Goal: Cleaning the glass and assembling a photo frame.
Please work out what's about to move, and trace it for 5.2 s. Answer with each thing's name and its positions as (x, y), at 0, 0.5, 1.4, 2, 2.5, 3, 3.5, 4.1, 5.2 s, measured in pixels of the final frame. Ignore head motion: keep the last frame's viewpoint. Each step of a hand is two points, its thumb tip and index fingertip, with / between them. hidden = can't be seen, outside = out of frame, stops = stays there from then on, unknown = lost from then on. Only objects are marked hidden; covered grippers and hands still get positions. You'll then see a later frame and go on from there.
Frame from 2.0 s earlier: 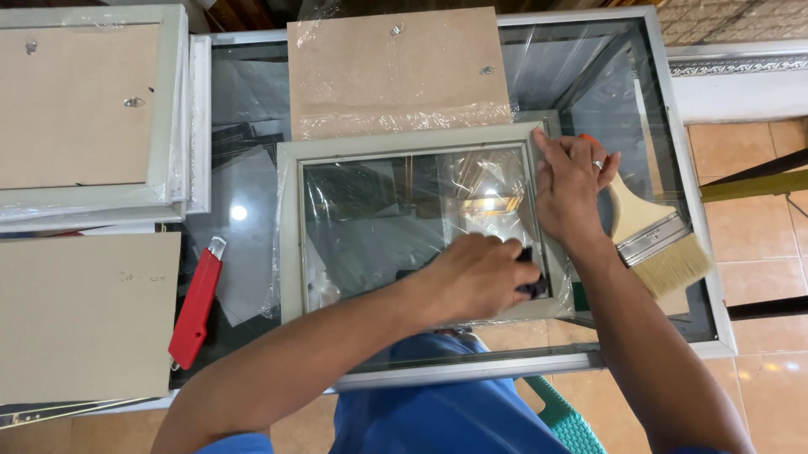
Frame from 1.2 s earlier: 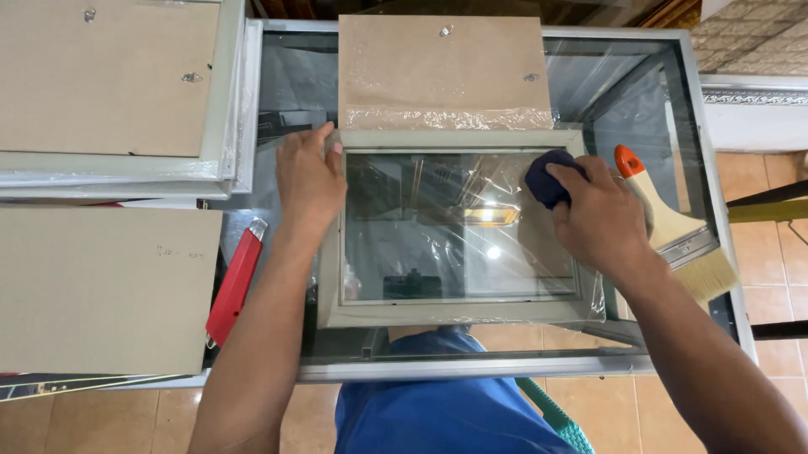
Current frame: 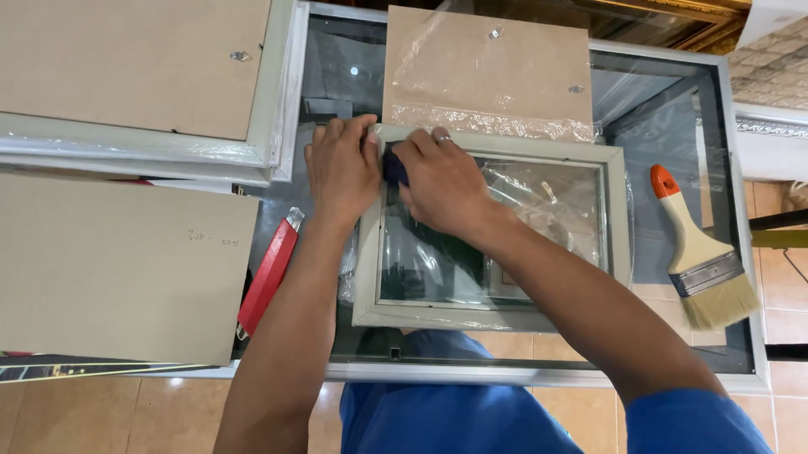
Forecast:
dark navy cleaning cloth: (395, 166) (448, 274) (546, 200) (448, 190) (412, 172) (589, 195) (467, 199) (413, 178) (392, 281)
left hand: (373, 136)/(374, 122) (390, 138)/(377, 121) (385, 137)/(378, 122) (387, 139)/(378, 127) (379, 134)/(380, 127) (389, 137)/(384, 128) (386, 135)/(381, 126) (386, 138)/(379, 128) (375, 133)/(380, 128)
right hand: (407, 183)/(402, 151) (464, 300)/(447, 275) (539, 202)/(551, 163) (444, 220)/(437, 185) (405, 212)/(400, 173) (564, 216)/(588, 185) (488, 197)/(482, 169) (414, 204)/(415, 170) (406, 293)/(390, 282)

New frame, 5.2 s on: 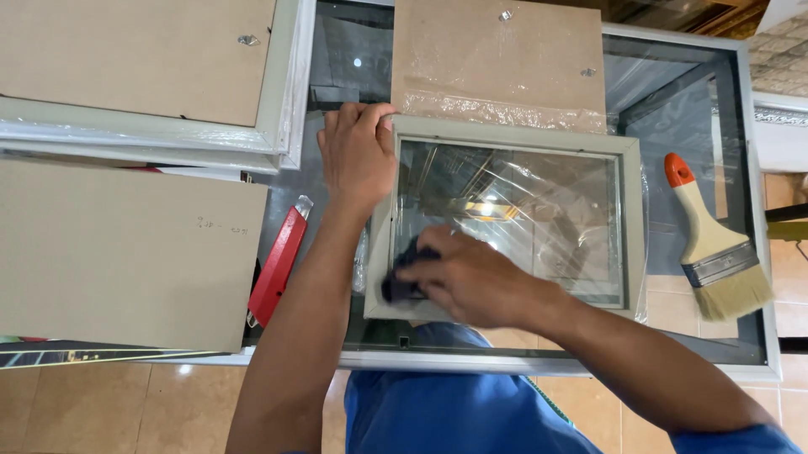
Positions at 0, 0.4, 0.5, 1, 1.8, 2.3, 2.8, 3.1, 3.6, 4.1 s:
dark navy cleaning cloth: (408, 274) (444, 146) (529, 156) (625, 288) (530, 248) (418, 185) (479, 165) (454, 156) (421, 167) (468, 266)
left hand: (388, 122)/(392, 116) (406, 130)/(395, 115) (405, 130)/(394, 114) (399, 131)/(391, 115) (403, 131)/(395, 116) (409, 129)/(397, 115) (403, 120)/(399, 114) (404, 127)/(400, 114) (396, 117)/(401, 112) (384, 104)/(372, 82)
right hand: (422, 285)/(406, 275) (447, 165)/(434, 152) (530, 176)/(512, 160) (636, 311)/(613, 289) (529, 270)/(530, 250) (426, 205)/(419, 179) (475, 192)/(475, 160) (450, 173)/(451, 156) (428, 187)/(429, 172) (460, 266)/(444, 233)

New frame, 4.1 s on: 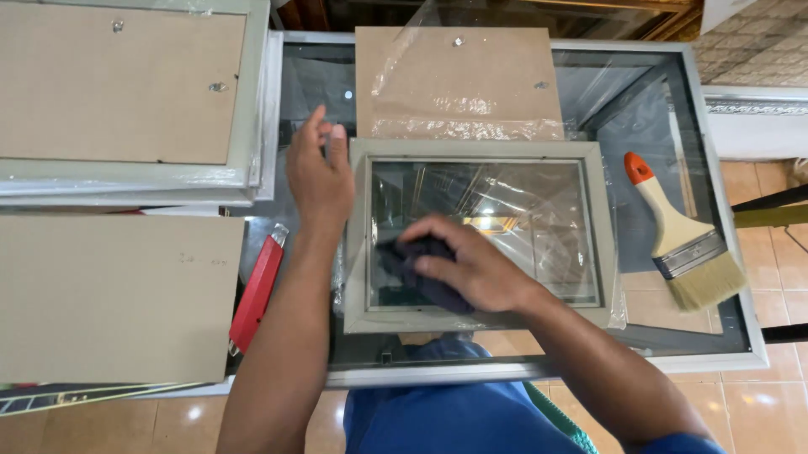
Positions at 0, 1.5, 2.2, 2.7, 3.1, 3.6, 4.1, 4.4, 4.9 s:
dark navy cleaning cloth: (425, 269) (473, 241) (392, 179) (555, 190) (381, 206) (548, 200) (479, 212) (556, 215) (430, 176)
left hand: (336, 129)/(324, 110) (459, 233)/(479, 221) (401, 167)/(379, 165) (568, 182)/(545, 174) (385, 197)/(362, 193) (557, 205)/(537, 198) (489, 228)/(474, 222) (562, 231)/(549, 221) (450, 186)/(437, 182)
right hand: (418, 270)/(401, 240) (486, 210)/(538, 162) (585, 157)/(582, 138) (589, 172)/(578, 142) (589, 168)/(573, 146) (571, 168)/(572, 146) (573, 168)/(570, 147) (579, 167)/(575, 143) (583, 170)/(576, 148)

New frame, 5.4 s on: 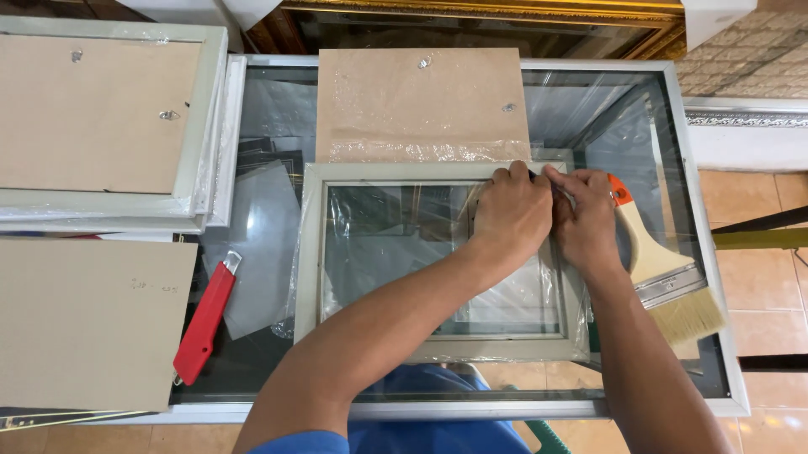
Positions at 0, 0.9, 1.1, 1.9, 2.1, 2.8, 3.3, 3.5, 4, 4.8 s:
dark navy cleaning cloth: (530, 184) (529, 206) (527, 316) (539, 285) (504, 282) (542, 254) (354, 211) (455, 200) (539, 239) (535, 218)
left hand: (534, 190)/(530, 192) (535, 218)/(533, 221) (508, 309)/(515, 322) (527, 279)/(523, 288) (489, 281)/(488, 287) (535, 245)/(543, 261) (357, 233)/(347, 221) (457, 219)/(450, 213) (530, 259)/(527, 264) (362, 173)/(363, 150)
right hand: (557, 197)/(547, 170) (555, 201)/(546, 174) (551, 199)/(545, 173) (554, 196)/(548, 171) (553, 197)/(547, 172) (555, 197)/(549, 170) (552, 198)/(546, 174) (553, 198)/(545, 172) (553, 198)/(545, 172) (540, 225)/(537, 186)

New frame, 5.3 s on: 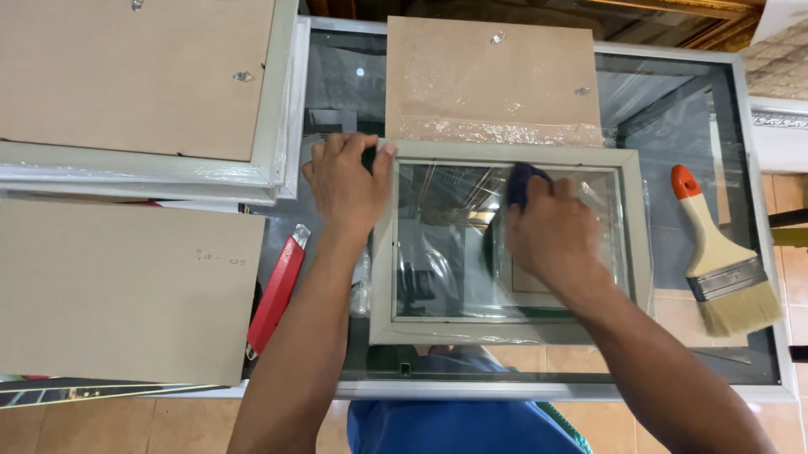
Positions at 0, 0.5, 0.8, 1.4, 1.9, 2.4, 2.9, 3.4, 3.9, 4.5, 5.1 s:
dark navy cleaning cloth: (524, 185) (508, 204) (542, 196) (612, 222) (411, 198) (618, 281) (408, 264) (513, 208) (589, 206) (466, 192) (415, 197)
right hand: (515, 213)/(537, 199) (520, 230)/(513, 197) (531, 222)/(544, 186) (599, 243)/(612, 212) (423, 220)/(411, 196) (638, 301)/(618, 291) (417, 276)/(395, 262) (507, 234)/(510, 200) (585, 225)/(594, 200) (466, 215)/(467, 185) (410, 225)/(411, 193)

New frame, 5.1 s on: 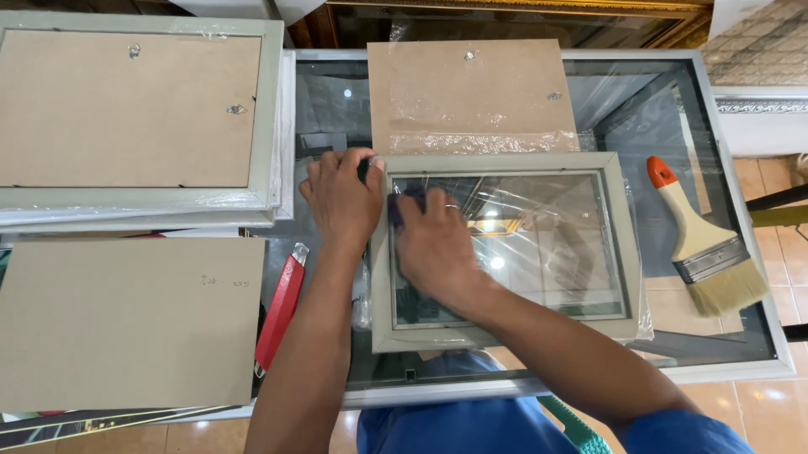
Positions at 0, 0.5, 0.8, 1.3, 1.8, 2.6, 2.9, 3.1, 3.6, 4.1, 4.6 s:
dark navy cleaning cloth: (405, 206) (556, 211) (582, 209) (405, 236) (596, 227) (573, 192) (558, 188) (441, 187) (563, 185) (456, 187) (548, 200)
right hand: (402, 233)/(401, 202) (553, 233)/(558, 209) (574, 231)/(583, 206) (406, 263)/(402, 227) (593, 249)/(601, 216) (568, 212)/(574, 190) (547, 209)/(557, 187) (436, 218)/(439, 194) (561, 203)/(571, 183) (450, 214)/(455, 190) (544, 221)/(550, 197)

